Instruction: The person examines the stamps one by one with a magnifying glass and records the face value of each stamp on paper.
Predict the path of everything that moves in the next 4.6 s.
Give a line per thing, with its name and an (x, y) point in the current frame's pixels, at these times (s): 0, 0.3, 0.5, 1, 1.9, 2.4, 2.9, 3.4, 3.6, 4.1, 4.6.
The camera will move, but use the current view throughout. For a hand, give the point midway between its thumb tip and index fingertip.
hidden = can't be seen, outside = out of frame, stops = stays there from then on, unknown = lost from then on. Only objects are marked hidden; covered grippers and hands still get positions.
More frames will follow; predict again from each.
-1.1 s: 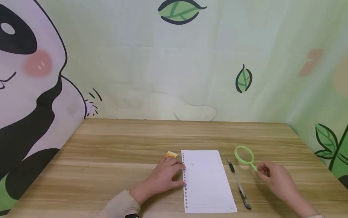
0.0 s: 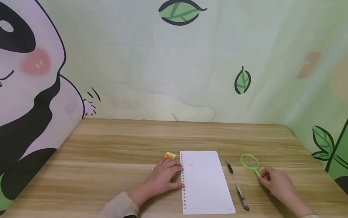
black and clear pen: (237, 185) (237, 185) (237, 185) (237, 185) (237, 185) (237, 186) (239, 182) (237, 177) (237, 176) (239, 173) (248, 166)
right hand: (251, 173) (250, 170) (247, 168) (232, 164) (223, 170) (223, 170) (226, 170) (228, 167) (229, 166) (230, 164) (230, 161)

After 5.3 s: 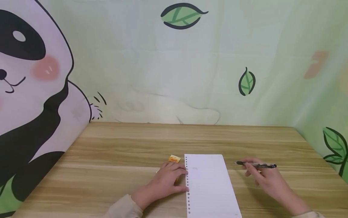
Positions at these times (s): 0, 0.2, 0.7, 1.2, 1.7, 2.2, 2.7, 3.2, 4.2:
black and clear pen: (257, 165) (258, 165) (250, 163) (235, 161) (225, 164) stops
right hand: (236, 159) (235, 159) (225, 154) (210, 155) (201, 159) (201, 160) (202, 161) stops

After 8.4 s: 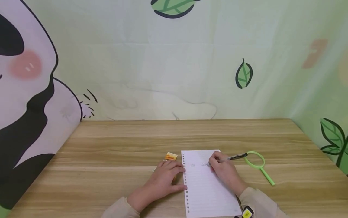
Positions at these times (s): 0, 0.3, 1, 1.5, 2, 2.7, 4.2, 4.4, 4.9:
black and clear pen: (228, 159) (228, 158) (229, 157) (231, 156) (242, 157) (236, 166) (240, 179) (241, 181) (241, 182)
right hand: (206, 158) (207, 158) (206, 154) (208, 152) (215, 151) (225, 149) (227, 149) (227, 150) (226, 157)

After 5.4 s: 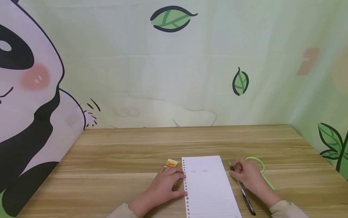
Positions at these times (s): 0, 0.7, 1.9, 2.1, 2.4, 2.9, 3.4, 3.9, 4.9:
green magnifying glass: (259, 171) (259, 171) (259, 171) (259, 171) (259, 171) (259, 172) (259, 168) (251, 155) (196, 156)
left hand: (184, 179) (184, 179) (164, 164) (160, 167) (158, 171) stops
right hand: (225, 165) (225, 164) (258, 174) (257, 177) (256, 178) (257, 179) (258, 173) (251, 163) (203, 159)

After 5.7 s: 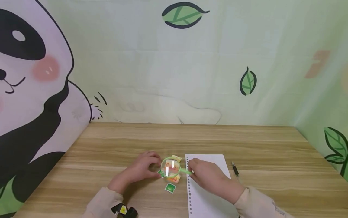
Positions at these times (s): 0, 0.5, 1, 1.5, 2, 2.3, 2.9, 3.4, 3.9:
green magnifying glass: (178, 170) (175, 175) (173, 176) (174, 176) (179, 170) (189, 161) (216, 150) (239, 156) (256, 165)
left hand: (161, 167) (160, 167) (160, 167) (161, 167) (161, 167) (163, 165) (175, 166) (185, 173) (189, 180)
right hand: (188, 169) (185, 172) (184, 172) (184, 170) (191, 168) (199, 161) (221, 156) (241, 164) (254, 171)

